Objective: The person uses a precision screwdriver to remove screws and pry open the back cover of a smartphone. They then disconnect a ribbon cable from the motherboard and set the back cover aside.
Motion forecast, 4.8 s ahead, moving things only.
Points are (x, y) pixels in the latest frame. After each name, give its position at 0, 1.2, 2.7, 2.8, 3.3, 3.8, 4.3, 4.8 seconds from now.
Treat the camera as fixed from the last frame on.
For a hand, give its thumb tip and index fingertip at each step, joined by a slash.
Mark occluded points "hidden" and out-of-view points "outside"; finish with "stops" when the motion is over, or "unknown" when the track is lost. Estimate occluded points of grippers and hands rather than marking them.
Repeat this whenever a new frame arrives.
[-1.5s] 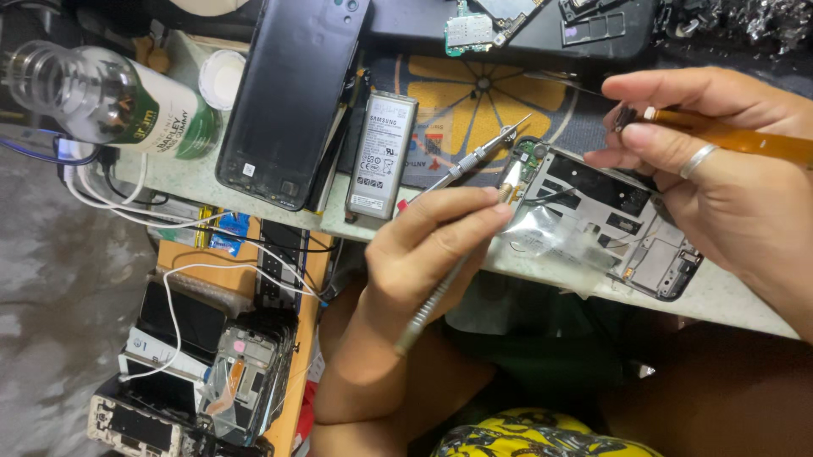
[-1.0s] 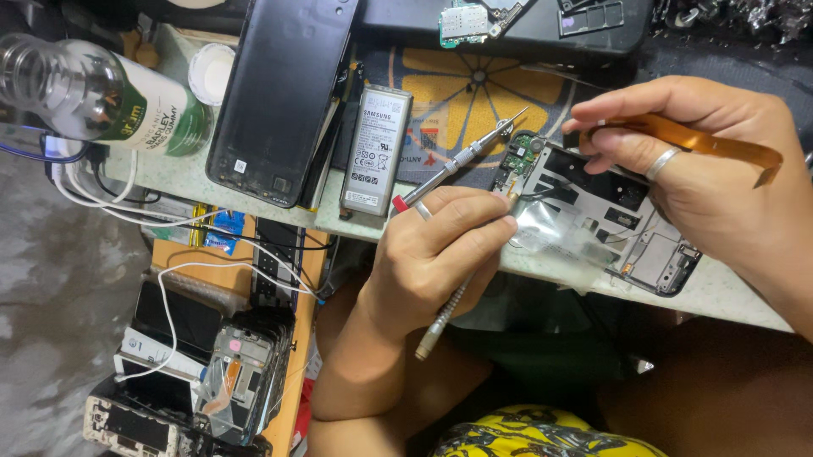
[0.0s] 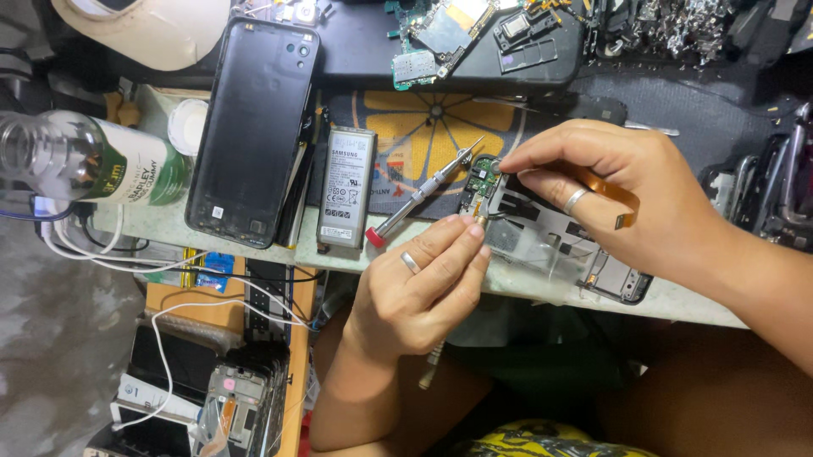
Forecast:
metal precision craft knife: (455, 302) (453, 289) (468, 296) (472, 295) (458, 295) (454, 294) (460, 281) (464, 281)
orange ribbon cable: (597, 183) (597, 172) stops
left hand: (476, 264)/(481, 249) (468, 261)/(476, 240) (477, 260)/(482, 242) (482, 259)/(484, 241) (477, 262)/(479, 251) (476, 263)/(474, 253) (475, 256)/(481, 232) (477, 255)/(486, 231)

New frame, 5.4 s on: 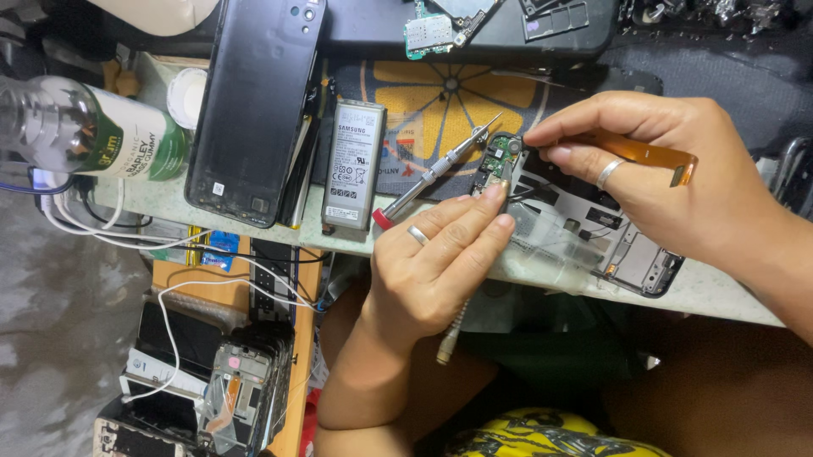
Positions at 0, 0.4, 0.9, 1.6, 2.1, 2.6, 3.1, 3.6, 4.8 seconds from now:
metal precision craft knife: (478, 263) (482, 267) (483, 268) (468, 263) (460, 275) (469, 275) (466, 275) (470, 278) (476, 276)
orange ribbon cable: (631, 150) (627, 161) (609, 175) (586, 191) (580, 195) (580, 186) stops
left hand: (490, 239)/(502, 210) (496, 242)/(508, 217) (500, 241)/(511, 219) (481, 242)/(488, 220) (477, 245)/(483, 233) (488, 245)/(486, 240) (486, 245)/(480, 245) (493, 241)/(488, 239) (496, 237)/(490, 240)
right hand: (564, 159)/(540, 141) (557, 161)/(537, 143) (540, 180)/(514, 160) (542, 186)/(533, 168) (544, 187)/(534, 170) (543, 184)/(533, 165) stops

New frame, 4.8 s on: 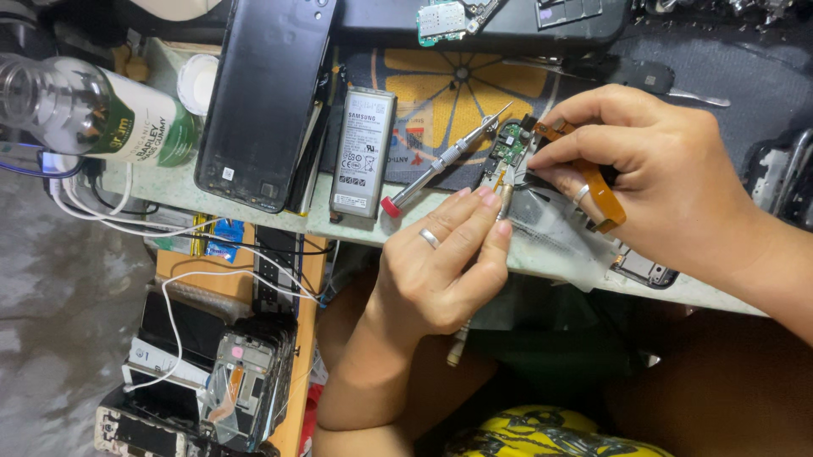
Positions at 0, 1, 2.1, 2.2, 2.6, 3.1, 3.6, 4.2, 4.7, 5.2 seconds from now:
metal precision craft knife: (483, 267) (490, 270) (497, 272) (501, 272) (493, 268) (499, 272) (499, 269) (502, 271) (486, 267) (505, 267)
orange ribbon cable: (592, 178) (592, 176) (595, 170) (597, 169) (609, 161) (612, 158) (612, 157) (614, 157) (622, 147) (620, 153)
left hand: (503, 228)/(498, 231) (517, 222)/(501, 221) (522, 219)/(505, 217) (522, 223)/(509, 222) (515, 225)/(505, 236) (525, 219)/(510, 223) (518, 226)/(504, 242) (522, 223)/(508, 240) (513, 231)/(508, 215) (486, 253)/(490, 230)
right hand: (548, 178)/(540, 155) (549, 178)/(543, 159) (548, 173)/(542, 154) (550, 171)/(542, 152) (553, 155)/(544, 136) (555, 152)/(544, 132) (551, 154)/(544, 130) (557, 152)/(547, 129) stops

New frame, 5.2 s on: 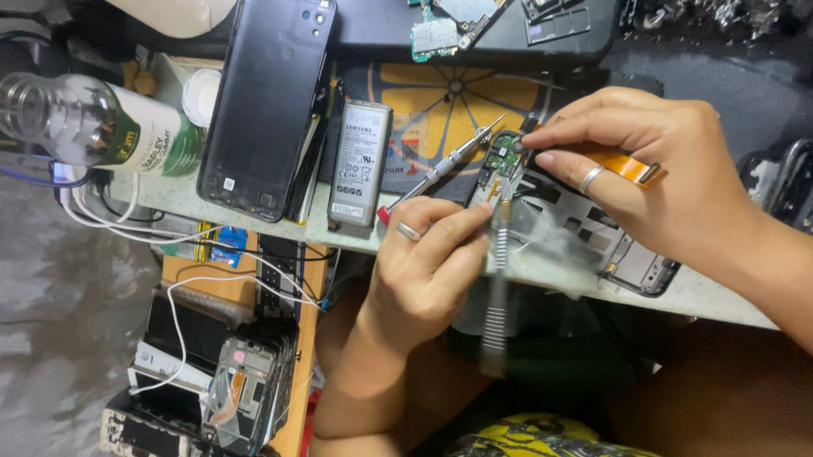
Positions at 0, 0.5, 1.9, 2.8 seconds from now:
orange ribbon cable: (615, 161) (614, 184) (593, 224) (668, 232)
left hand: (481, 259)/(485, 236) (475, 258)/(486, 248) (561, 334)/(579, 334) (625, 358)/(654, 350)
right hand: (555, 162)/(541, 138) (545, 159)/(534, 147) (556, 185)/(538, 164) (597, 185)/(567, 171)

